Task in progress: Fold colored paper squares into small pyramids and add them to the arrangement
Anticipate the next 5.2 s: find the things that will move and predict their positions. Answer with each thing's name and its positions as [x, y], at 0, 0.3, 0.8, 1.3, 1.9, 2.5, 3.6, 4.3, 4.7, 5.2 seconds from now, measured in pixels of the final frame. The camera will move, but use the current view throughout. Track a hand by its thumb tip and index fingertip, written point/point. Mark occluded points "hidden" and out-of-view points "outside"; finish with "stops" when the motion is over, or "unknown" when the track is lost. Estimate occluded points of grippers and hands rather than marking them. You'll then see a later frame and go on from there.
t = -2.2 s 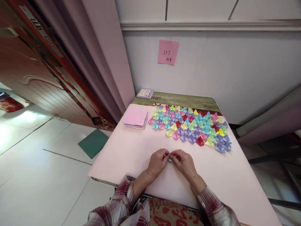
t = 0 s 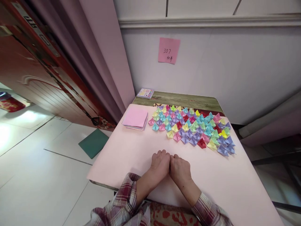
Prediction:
teal folded paper pyramid: hidden hidden hidden [162, 145] [165, 133] stops
pink paper square: [135, 117] [135, 117] [135, 117] [135, 117] [135, 117] [135, 117] [133, 116] [170, 164] [172, 168] [174, 163]
left hand: [167, 160]/[170, 161] [167, 158]/[170, 161] [167, 157]/[169, 160] [160, 146]/[160, 148] [162, 134]/[162, 136] [136, 123]/[135, 122] [137, 126]/[140, 125] [157, 175]/[162, 170] [160, 174]/[162, 170] [168, 159]/[167, 155]
right hand: [174, 161]/[171, 161] [175, 161]/[171, 162] [174, 160]/[170, 160] [186, 161]/[185, 161] [189, 163]/[187, 163] [188, 164]/[187, 164] [188, 166]/[186, 164] [184, 180]/[178, 166] [186, 177]/[180, 172] [186, 163]/[181, 158]

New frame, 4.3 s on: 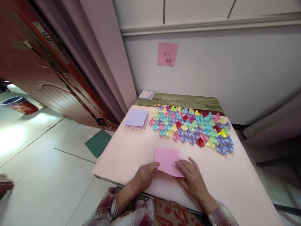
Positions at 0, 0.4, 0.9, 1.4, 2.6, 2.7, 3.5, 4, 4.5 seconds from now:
pink paper square: [168, 161] [169, 164] [171, 160] [174, 160] [167, 150] [166, 149] [167, 146] [169, 162] [169, 143]
left hand: [155, 171]/[160, 166] [158, 169]/[160, 166] [164, 155]/[165, 152] [165, 157]/[166, 153] [166, 150]/[164, 150] [165, 148]/[163, 148] [166, 145]/[167, 143] [171, 160]/[174, 155] [169, 147]/[172, 147]
right hand: [181, 177]/[175, 163] [183, 173]/[177, 168] [181, 159]/[178, 155] [185, 158]/[183, 154] [179, 151]/[179, 146] [180, 156]/[181, 145] [182, 163]/[178, 158] [182, 147]/[178, 148] [177, 148]/[177, 145]

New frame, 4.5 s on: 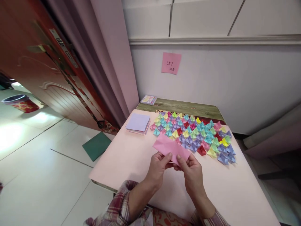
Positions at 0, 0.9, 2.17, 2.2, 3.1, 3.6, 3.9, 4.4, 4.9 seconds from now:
pink paper square: [172, 150] [175, 156] [173, 155] [173, 155] [171, 158] [177, 166] [179, 173] [178, 167] [180, 167]
left hand: [172, 154]/[175, 154] [176, 159]/[178, 160] [180, 163]/[181, 162] [180, 163]/[181, 163] [175, 163]/[172, 162] [180, 170]/[178, 169] [173, 159]/[180, 181] [175, 158]/[175, 162] [179, 164]/[179, 162]
right hand: [179, 156]/[179, 153] [186, 170]/[185, 168] [184, 162]/[184, 167] [184, 162]/[184, 167] [186, 169]/[188, 162] [180, 171]/[179, 171] [185, 168]/[182, 169] [188, 174]/[182, 168] [185, 178]/[180, 171]

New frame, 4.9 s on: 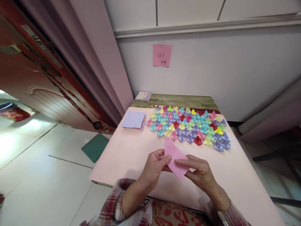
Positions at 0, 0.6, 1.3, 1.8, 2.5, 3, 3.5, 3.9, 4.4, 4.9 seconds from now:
pink paper square: [175, 159] [175, 154] [174, 155] [173, 156] [177, 160] [177, 165] [177, 167] [178, 173] [179, 175] [178, 164]
left hand: [174, 156]/[174, 154] [173, 156]/[177, 157] [176, 159]/[177, 156] [175, 160]/[172, 157] [172, 157]/[172, 162] [173, 160]/[177, 165] [173, 160]/[176, 164] [174, 164]/[178, 168] [174, 167]/[176, 171] [173, 155]/[172, 162]
right hand: [181, 168]/[175, 162] [180, 160]/[181, 164] [178, 159]/[184, 154] [184, 162]/[186, 155] [179, 157]/[179, 162] [180, 162]/[177, 163] [182, 161]/[178, 164] [182, 163]/[179, 163] [181, 161]/[179, 163] [177, 165]/[176, 160]

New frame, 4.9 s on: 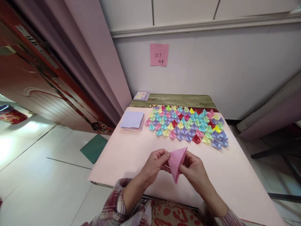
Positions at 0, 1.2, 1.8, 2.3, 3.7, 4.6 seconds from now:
pink paper square: [176, 163] [173, 167] [172, 171] [169, 168] [165, 161] [171, 166]
left hand: [171, 153]/[170, 160] [172, 158]/[172, 161] [173, 159]/[173, 161] [169, 154]/[170, 155] [169, 178]/[175, 169] [163, 173]/[171, 165]
right hand: [175, 163]/[174, 159] [180, 160]/[175, 154] [177, 163]/[171, 154] [175, 160]/[175, 160] [173, 163]/[167, 155] [178, 173]/[173, 161]

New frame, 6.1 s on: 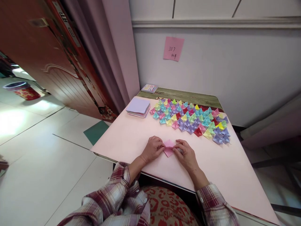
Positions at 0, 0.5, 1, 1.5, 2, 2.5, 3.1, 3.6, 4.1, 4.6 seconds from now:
left hand: [165, 147]/[165, 148] [165, 144]/[162, 145] [164, 144]/[164, 142] [167, 153]/[171, 146] [166, 154]/[171, 149] [163, 149]/[166, 141] [165, 146]/[168, 147] [163, 152]/[163, 151] [165, 151]/[167, 151] [164, 162]/[170, 155]
right hand: [174, 149]/[173, 148] [174, 145]/[176, 149] [173, 145]/[173, 143] [173, 148]/[168, 144] [174, 149]/[174, 148] [171, 149]/[175, 149] [175, 149]/[172, 149] [173, 153]/[174, 153] [172, 150]/[173, 149] [172, 149]/[172, 150]

